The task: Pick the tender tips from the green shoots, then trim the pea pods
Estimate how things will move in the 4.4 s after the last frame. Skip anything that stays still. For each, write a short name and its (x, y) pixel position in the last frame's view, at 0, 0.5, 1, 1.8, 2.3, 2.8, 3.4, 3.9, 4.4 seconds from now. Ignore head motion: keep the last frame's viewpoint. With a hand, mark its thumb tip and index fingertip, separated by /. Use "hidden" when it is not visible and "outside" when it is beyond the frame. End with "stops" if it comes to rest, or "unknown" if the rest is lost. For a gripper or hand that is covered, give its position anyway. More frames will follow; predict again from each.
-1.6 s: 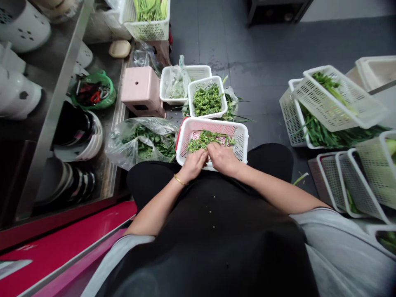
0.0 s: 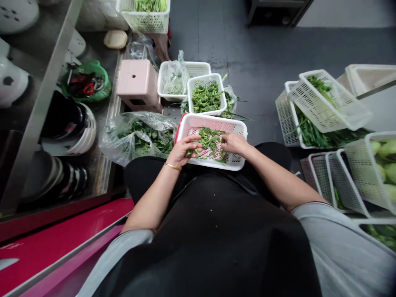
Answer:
bunch of green shoot tips: (191, 153) (191, 148) (195, 144) (171, 139) (180, 142) (188, 145) (190, 150) (191, 147) (196, 148)
left hand: (200, 146)/(201, 138) (197, 138)/(194, 140) (203, 143)/(200, 142) (174, 126)/(177, 127) (204, 141)/(202, 137) (191, 136)/(194, 139) (194, 142)/(194, 142) (200, 142)/(197, 139) (206, 143)/(205, 141)
right hand: (220, 146)/(221, 145) (209, 141)/(210, 145) (206, 146)/(208, 152) (212, 170)/(210, 166) (209, 140)/(208, 139) (211, 137)/(212, 140) (214, 143)/(216, 143) (209, 139)/(210, 139) (207, 133)/(205, 134)

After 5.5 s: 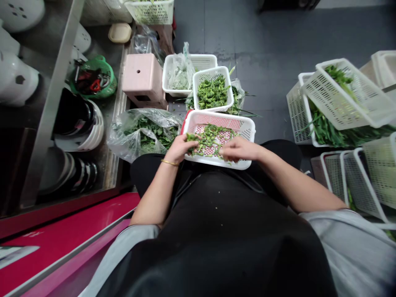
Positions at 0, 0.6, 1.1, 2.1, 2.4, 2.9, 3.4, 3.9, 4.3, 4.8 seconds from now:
bunch of green shoot tips: (192, 143) (195, 142) (203, 151) (195, 145) (199, 145) (201, 150) (197, 146) (199, 146) (207, 152) (217, 145)
left hand: (199, 143)/(199, 140) (206, 144)/(204, 141) (214, 150)/(211, 150) (199, 134)/(197, 139) (210, 138)/(210, 136) (209, 156)/(209, 155) (207, 148)/(208, 144) (208, 144)/(205, 145) (216, 151)/(216, 147) (225, 145)/(223, 144)
right hand: (218, 147)/(222, 152) (212, 146)/(214, 146) (213, 143)/(214, 144) (233, 141)/(234, 143) (226, 135)/(229, 138) (232, 160)/(231, 162) (231, 136)/(232, 135) (230, 140)/(229, 137) (216, 152)/(216, 151) (226, 136)/(225, 138)

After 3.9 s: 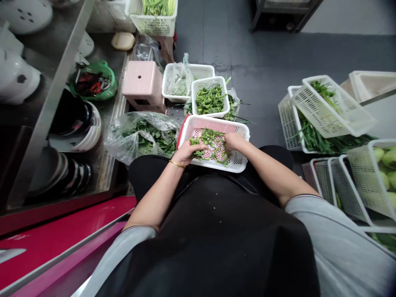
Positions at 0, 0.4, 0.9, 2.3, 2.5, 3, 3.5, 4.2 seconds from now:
bunch of green shoot tips: (197, 148) (204, 155) (214, 148) (190, 119) (198, 104) hidden hidden hidden
left hand: (206, 147)/(202, 147) (213, 153)/(213, 149) (221, 148)/(220, 147) (193, 110)/(191, 112) (205, 94)/(201, 97) (203, 89)/(200, 93) (188, 152)/(192, 146) (201, 133)/(204, 135)
right hand: (226, 144)/(225, 142) (213, 154)/(213, 154) (223, 140)/(221, 142) (217, 175)/(212, 164) (219, 171)/(215, 166) (223, 162)/(218, 163) (216, 136)/(215, 133) (215, 136)/(216, 138)

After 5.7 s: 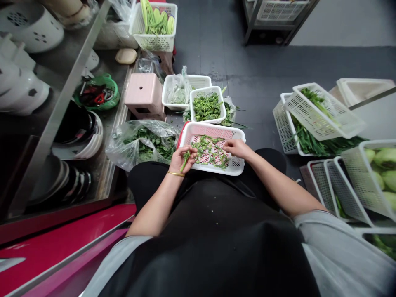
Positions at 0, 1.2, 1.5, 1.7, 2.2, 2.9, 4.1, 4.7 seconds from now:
bunch of green shoot tips: (185, 160) (187, 161) (192, 161) (199, 157) (195, 173) (188, 160) (185, 156) (200, 152)
left hand: (191, 149)/(191, 149) (198, 149)/(197, 150) (201, 149)/(202, 151) (206, 145)/(208, 146) (207, 162)/(208, 166) (192, 154)/(196, 148) (184, 152)/(190, 146) (205, 143)/(202, 144)
right hand: (222, 151)/(222, 152) (215, 140)/(215, 142) (216, 145)/(217, 145) (210, 154)/(212, 153) (208, 161)/(209, 160) (219, 140)/(219, 141) (209, 148)/(209, 144) (209, 155)/(205, 148)

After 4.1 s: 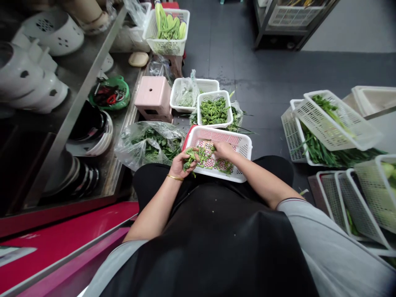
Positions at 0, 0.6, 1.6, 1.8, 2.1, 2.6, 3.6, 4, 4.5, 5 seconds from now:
bunch of green shoot tips: (189, 160) (205, 157) (199, 122) (207, 101) hidden hidden hidden hidden hidden hidden
bunch of green shoot tips: hidden hidden hidden hidden hidden hidden hidden (198, 161) (202, 187) hidden
left hand: (189, 156)/(195, 151) (210, 148)/(207, 149) (206, 113)/(203, 114) (213, 91)/(210, 93) (213, 87)/(210, 91) (182, 147)/(187, 149) (206, 151)/(204, 151) (206, 161)/(205, 160) (210, 183)/(210, 187) (188, 161)/(189, 158)
right hand: (213, 152)/(213, 148) (213, 161)/(210, 153) (227, 148)/(225, 147) (225, 149)/(223, 148) (223, 153)/(221, 151) (212, 151)/(210, 150) (209, 154)/(211, 157) (207, 157)/(205, 157) (212, 182)/(211, 182) (214, 174)/(211, 175)

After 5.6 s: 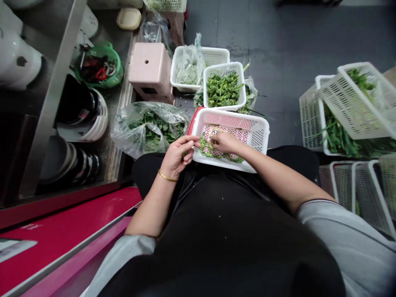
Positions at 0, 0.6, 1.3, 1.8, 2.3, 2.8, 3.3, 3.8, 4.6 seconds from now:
left hand: (195, 142)/(198, 139) (199, 140)/(202, 141) (196, 146)/(200, 136) (198, 137)/(201, 137) (200, 140)/(200, 136) (197, 136)/(198, 136) (200, 143)/(200, 132) (201, 144)/(202, 136) (202, 146)/(202, 142)
right hand: (214, 145)/(212, 145) (213, 144)/(215, 144) (213, 142)/(213, 143) (209, 136)/(210, 137) (210, 142)/(209, 140) (205, 146)/(204, 145) (209, 148)/(206, 148) (208, 148)/(213, 146) (222, 149)/(220, 150)

